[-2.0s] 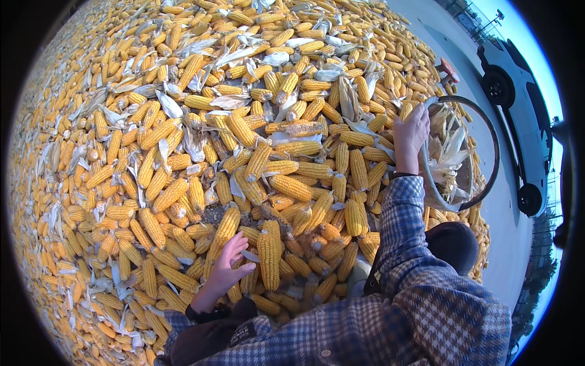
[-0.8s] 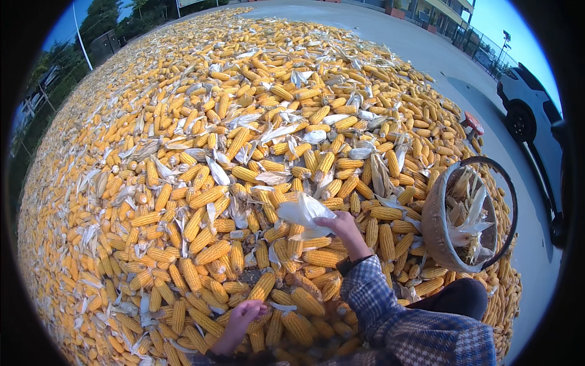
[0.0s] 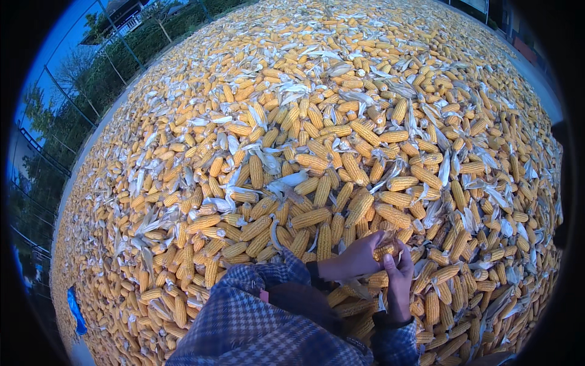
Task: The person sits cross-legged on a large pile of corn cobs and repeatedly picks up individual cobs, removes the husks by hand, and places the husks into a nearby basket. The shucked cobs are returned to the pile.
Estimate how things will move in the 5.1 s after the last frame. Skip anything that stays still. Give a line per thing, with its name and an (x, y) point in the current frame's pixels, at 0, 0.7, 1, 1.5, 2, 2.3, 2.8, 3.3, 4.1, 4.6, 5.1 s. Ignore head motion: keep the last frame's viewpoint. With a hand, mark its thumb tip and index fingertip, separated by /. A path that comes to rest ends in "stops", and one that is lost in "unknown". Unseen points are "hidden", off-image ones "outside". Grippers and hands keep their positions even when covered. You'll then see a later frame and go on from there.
corn cob with broad white husk: (386, 249) (366, 243) (351, 234) (369, 249) (403, 247) (368, 245) (354, 253) (352, 259) (361, 208) stops
left hand: (389, 264)/(380, 226) (378, 236)/(374, 219) (354, 202)/(360, 210) (365, 217)/(376, 225) (372, 253)/(368, 264) (383, 247)/(380, 235) (370, 247)/(367, 239) (370, 253)/(368, 254) (370, 262)/(369, 252) (356, 265)/(356, 259) (363, 273)/(365, 269)
right hand: (388, 256)/(393, 242) (396, 244)/(391, 243) (377, 261)/(372, 266) (354, 266)/(360, 253) (397, 253)/(396, 245) (351, 272)/(386, 244) (339, 278)/(343, 270) (460, 308)/(469, 315) (455, 264)/(470, 242) (476, 259)/(490, 248) (426, 282)/(432, 266)

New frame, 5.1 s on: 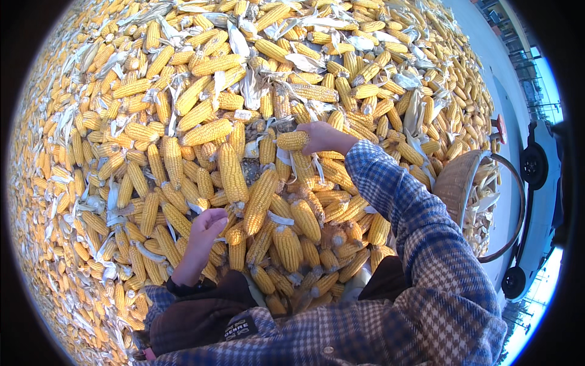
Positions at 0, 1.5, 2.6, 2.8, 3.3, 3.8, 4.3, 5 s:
yellow corn cob with thin husk: (302, 160) (245, 216) (219, 239) (228, 243) (231, 243) (199, 210) (189, 191) (189, 194)
torn white corn husk: hidden (255, 191) (224, 171) (238, 172) (246, 175) (466, 137) hidden hidden
left hand: (224, 220)/(225, 211) (246, 227)/(240, 189) (188, 196)/(229, 200) (206, 198)/(232, 199) (226, 212)/(244, 211) (218, 218)/(204, 201) (224, 212)/(213, 195) (244, 233)/(241, 214)
right hand: (304, 159)/(298, 138) (246, 185)/(237, 179) (238, 233)/(230, 210) (228, 243)/(218, 208) (236, 189)/(228, 190) (464, 129)/(453, 126) (243, 174)/(251, 155) (255, 98)/(259, 100)

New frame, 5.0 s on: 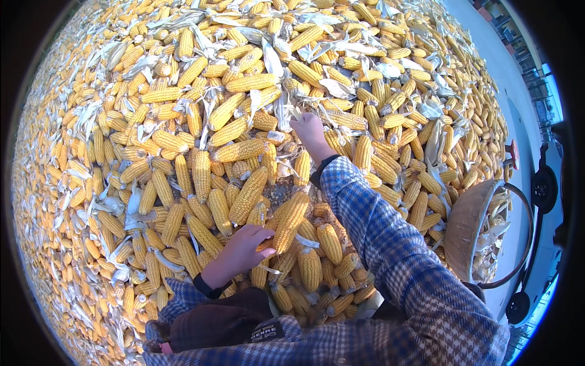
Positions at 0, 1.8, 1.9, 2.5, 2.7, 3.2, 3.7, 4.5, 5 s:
corn cob with full pale husk: (284, 114) (244, 229) (245, 229) (249, 224) (259, 233) (233, 207) (222, 218) (202, 213) (207, 219)
bunch of dry corn husks: hidden hidden hidden hidden hidden (275, 225) (250, 235) (242, 236) (256, 239)
left hand: (271, 252)/(270, 235) (221, 201)/(232, 200) (224, 204)/(234, 201) (217, 199)/(230, 196) (263, 233)/(263, 223) (239, 210)/(231, 193) (238, 230)/(235, 207) (218, 205)/(207, 199) (199, 203)/(201, 199)
right hand: (290, 121)/(293, 124) (254, 266)/(246, 234) (254, 268)/(245, 235) (267, 238)/(267, 209) (260, 234)/(264, 209) (252, 236)/(254, 212) (241, 235)/(234, 198) (274, 233)/(262, 201) (273, 236)/(273, 228)

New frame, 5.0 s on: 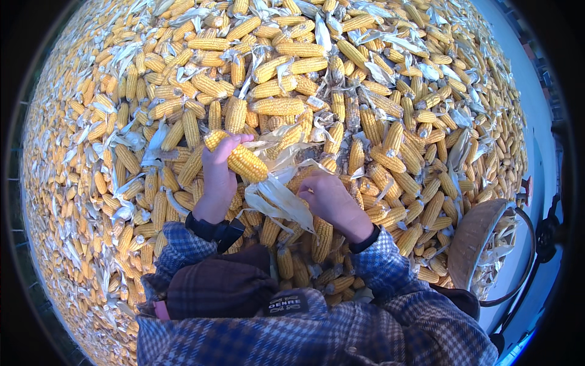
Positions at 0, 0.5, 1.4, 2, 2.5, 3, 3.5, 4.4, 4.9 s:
corn cob with full pale husk: (238, 156) (249, 166) (239, 160) (247, 182) (214, 156) stops
corn cob with bare tip: hidden hidden hidden hidden (336, 71) (319, 84) (263, 140) (254, 161) (236, 153)
bunch of dry corn husks: (282, 188) (284, 209) (288, 227) (300, 214) (326, 111) (344, 121) (301, 169) (291, 184) (272, 184)
left hand: (234, 137)/(236, 135) (252, 165)/(263, 124) (237, 147)/(235, 136) (266, 172)/(258, 161) (252, 176)/(240, 153) (247, 171)/(236, 151) (277, 159)/(273, 137) (246, 143)/(262, 143) (241, 138)/(239, 130)
right hand: (300, 188)/(302, 179) (274, 161)/(297, 124) (253, 195)/(268, 155) (311, 212)/(315, 208) (321, 79)/(350, 74) (330, 92)/(330, 93) (294, 143)/(285, 132) (287, 146)/(282, 146) (253, 187)/(260, 154)

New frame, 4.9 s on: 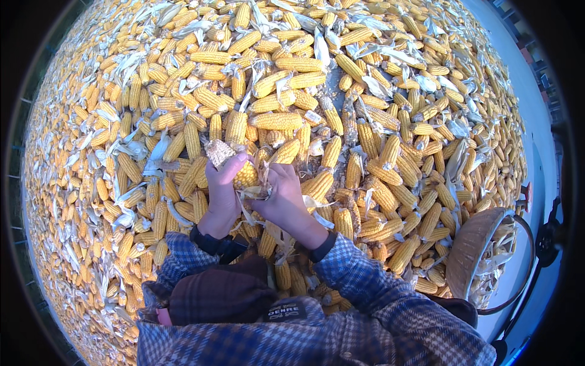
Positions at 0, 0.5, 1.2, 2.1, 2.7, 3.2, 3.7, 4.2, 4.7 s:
wicker basket with handle: (483, 258) (483, 258) (483, 258) (483, 258) (483, 258) (485, 262) (500, 252) (495, 259) (495, 256)
corn cob with bare tip: (235, 167) (238, 181) (248, 190) (226, 180) (291, 196) hidden hidden hidden hidden
bunch of dry corn husks: (270, 197) (273, 221) (299, 194) (498, 246) (493, 268) hidden hidden hidden hidden
left hand: (240, 153)/(239, 144) (244, 165)/(241, 162) (255, 180)/(261, 167) (222, 152)/(230, 156) (281, 209)/(277, 190) (372, 242)/(372, 219) (347, 231)/(342, 215) (267, 255)/(251, 260) (436, 242)/(422, 241)
right hand: (251, 199)/(259, 168) (248, 212)/(261, 202) (299, 157)/(293, 158) (493, 249)/(503, 236) (497, 261)/(512, 247) (513, 295)/(509, 300) (519, 277)/(514, 284) (518, 283)/(513, 290) (521, 281)/(516, 287)

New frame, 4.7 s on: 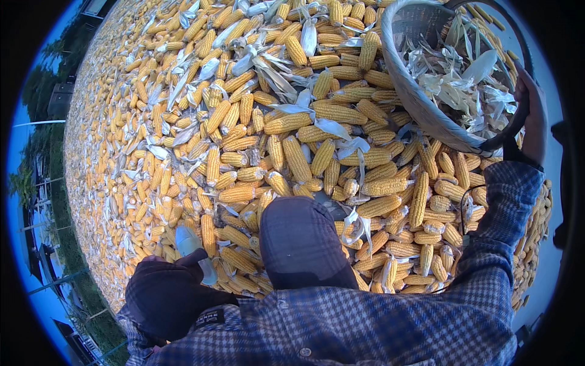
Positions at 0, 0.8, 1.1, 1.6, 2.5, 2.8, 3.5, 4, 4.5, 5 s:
large yellow corn cob: (317, 133) (317, 133) (317, 133) (262, 111) (195, 112) (212, 123) (226, 147) hidden hidden hidden
yellow corn cob with white husk strips: (288, 123) (288, 123) (288, 123) (288, 123) (288, 123) (288, 123) (284, 127) (235, 139) (221, 151) (225, 128)
crumpled white corn husk: hidden (343, 140) (330, 149) (279, 83) (203, 80) (318, 62) hidden hidden hidden hidden
left hand: (222, 226)/(228, 227) (237, 198)/(243, 199) (212, 215)/(220, 214) (174, 198)/(185, 195) (207, 123)/(214, 106) (213, 107)/(229, 106) (241, 137)/(251, 130) (229, 134)/(231, 131) (213, 158)/(225, 147) (226, 150)/(243, 135)
right hand: (516, 64)/(521, 81) (358, 158)/(366, 143) (332, 157)/(331, 145) (290, 87)/(289, 84) (201, 72)/(198, 78) (336, 65)/(326, 67) (298, 133)/(303, 123) (234, 156)/(240, 153) (214, 169)/(220, 164) (208, 129)/(213, 145)

